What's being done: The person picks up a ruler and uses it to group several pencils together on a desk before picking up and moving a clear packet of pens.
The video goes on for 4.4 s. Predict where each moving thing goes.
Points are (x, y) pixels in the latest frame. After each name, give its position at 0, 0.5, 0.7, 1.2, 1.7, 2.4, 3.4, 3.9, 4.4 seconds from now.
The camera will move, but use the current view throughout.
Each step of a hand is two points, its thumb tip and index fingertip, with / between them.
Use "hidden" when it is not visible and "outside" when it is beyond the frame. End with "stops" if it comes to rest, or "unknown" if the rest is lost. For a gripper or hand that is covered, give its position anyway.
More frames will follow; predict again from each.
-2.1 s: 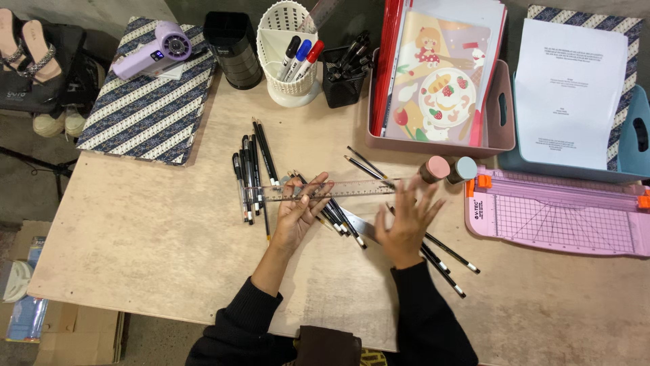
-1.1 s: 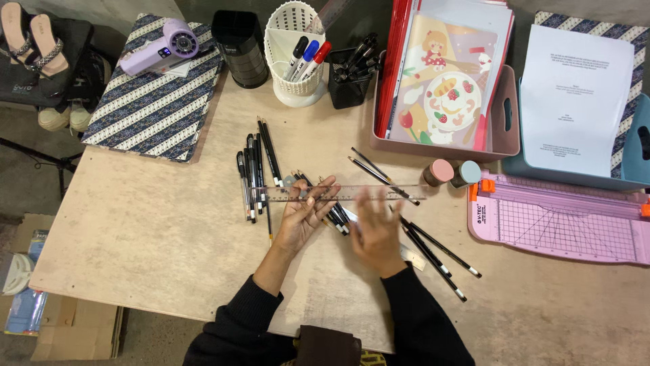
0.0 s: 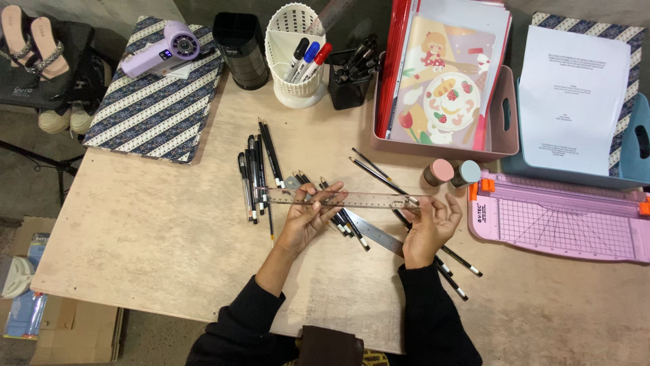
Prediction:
clear plastic ruler: (347, 199) (355, 206) (362, 198) (351, 198) (356, 195) (351, 204) (364, 206) (363, 199) (356, 203)
left hand: (320, 202)/(315, 192) (300, 189)/(308, 187) (247, 184)/(248, 175) (363, 232)/(368, 205) (311, 191)/(287, 168) (319, 198)/(325, 187) (288, 196)/(291, 190) (281, 193)/(284, 189) (267, 184)/(281, 193)
right hand: (426, 200)/(439, 195) (406, 206)/(391, 204) (413, 203)/(397, 198) (400, 208)/(385, 199) (404, 208)/(388, 200) (396, 209)/(379, 201) (422, 212)/(401, 220) (422, 205)/(425, 193) (417, 200)/(414, 205)

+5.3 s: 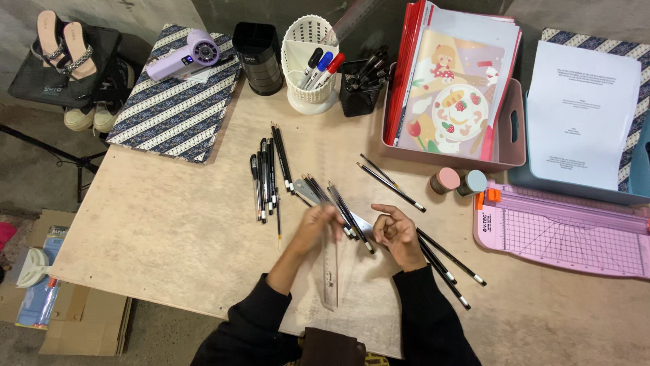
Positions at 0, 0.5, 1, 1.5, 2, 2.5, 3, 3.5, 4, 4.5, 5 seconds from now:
clear plastic ruler: (330, 259) (376, 238) (407, 205) (413, 211) (408, 205) (365, 198) (348, 194) (345, 180) (378, 136) outside outside
left hand: (332, 204)/(339, 220) (367, 245)/(374, 245) (327, 201)/(335, 192) (326, 196)/(336, 189) (318, 194)/(329, 188) (288, 180)/(296, 172) (298, 183)/(303, 173) (340, 176)/(350, 168) (343, 179)/(350, 172) (294, 145)/(298, 142) (287, 22)/outside
right hand: (406, 238)/(373, 208) (414, 211)/(407, 207) (466, 207)/(459, 197) (353, 237)/(355, 226) (367, 218)/(378, 193) (406, 207)/(415, 195) (386, 217)/(392, 196) (372, 214)/(372, 196) (375, 124)/(371, 124) outside outside

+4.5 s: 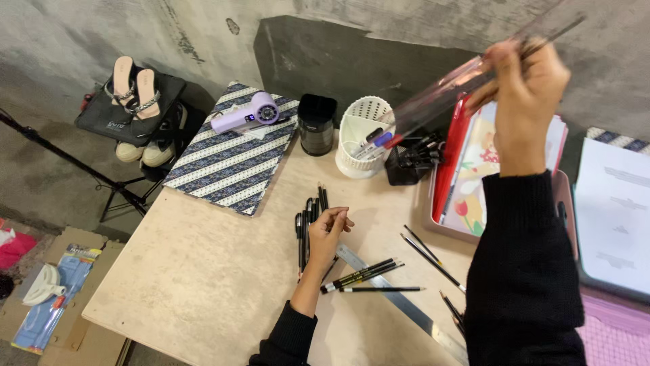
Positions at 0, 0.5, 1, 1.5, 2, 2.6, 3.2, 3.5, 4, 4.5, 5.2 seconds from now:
clear plastic ruler: (477, 69) (411, 48) (401, 45) (414, 50) (437, 72) (430, 117) stops
steel ruler: (398, 298) (398, 298) (398, 298) (398, 298) (398, 298) (398, 298) (398, 298) (398, 298) (392, 294) (389, 291) (384, 285)
bunch of black pencils: (362, 276) (362, 276) (362, 276) (362, 276) (362, 276) (362, 276) (362, 276) (362, 276) (358, 265) (348, 252) (340, 246)
left hand: (345, 214)/(348, 210) (360, 108)/(360, 89) (369, 96)/(368, 89) (368, 99)/(368, 93) (369, 103)/(365, 99) (416, 236)/(458, 223) outside (425, 340)/(440, 338) (379, 291)/(383, 273) (368, 275)/(368, 254) (360, 266)/(355, 243)
right hand: (506, 47)/(496, 63) (415, 27)/(413, 32) (394, 58)/(418, 36) (387, 72)/(431, 42) (383, 81)/(421, 35) (389, 160)/(385, 151) (387, 243)/(381, 236) (408, 297)/(414, 286) (409, 322)/(418, 311) stops

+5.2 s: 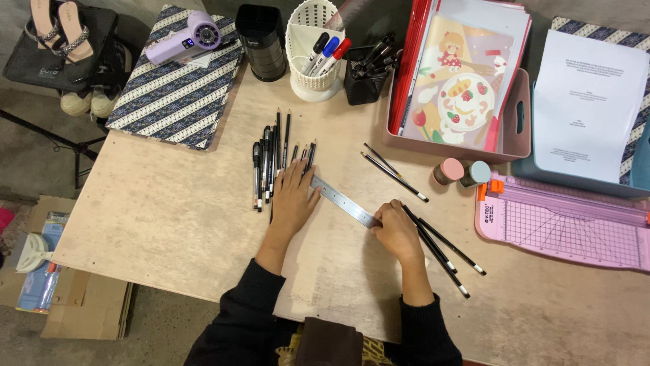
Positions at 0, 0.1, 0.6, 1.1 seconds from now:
steel ruler: (351, 207) (351, 208) (350, 202) (371, 173)
bunch of black pencils: (302, 173) (300, 173) (291, 170) (288, 170)
left hand: (320, 187)/(312, 165) (316, 186)/(309, 165) (301, 182)/(296, 162) (302, 180)/(291, 163)
right hand: (374, 230)/(379, 220) (374, 230)/(377, 220) (381, 224)/(384, 218) (391, 205)/(397, 193)

